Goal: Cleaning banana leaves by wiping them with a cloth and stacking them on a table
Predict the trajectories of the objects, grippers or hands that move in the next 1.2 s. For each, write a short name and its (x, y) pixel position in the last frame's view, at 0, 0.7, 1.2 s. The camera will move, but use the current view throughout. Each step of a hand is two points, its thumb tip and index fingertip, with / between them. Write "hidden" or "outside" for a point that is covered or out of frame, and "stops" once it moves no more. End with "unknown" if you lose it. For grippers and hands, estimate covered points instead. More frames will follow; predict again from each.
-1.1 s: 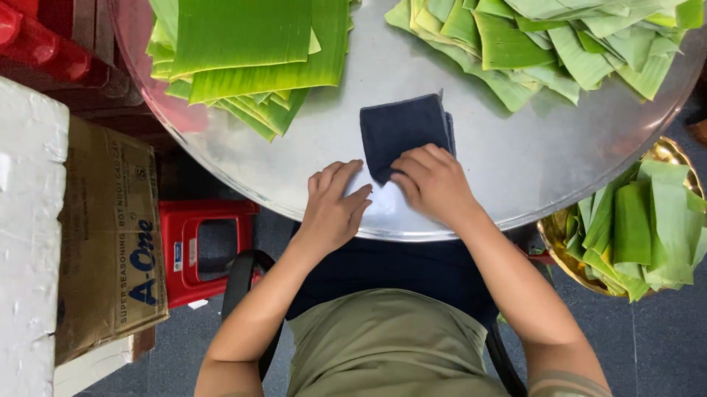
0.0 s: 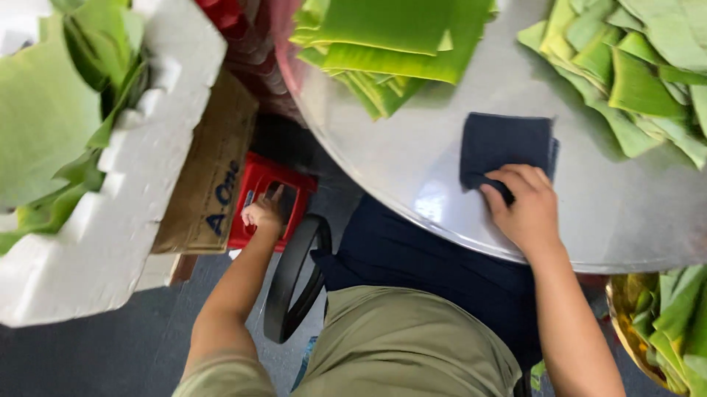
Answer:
left hand: (270, 212)/(281, 183) (270, 213)/(261, 201) (333, 185)/(326, 185)
right hand: (484, 185)/(488, 178) (484, 186)/(486, 177) (457, 189)/(461, 166)

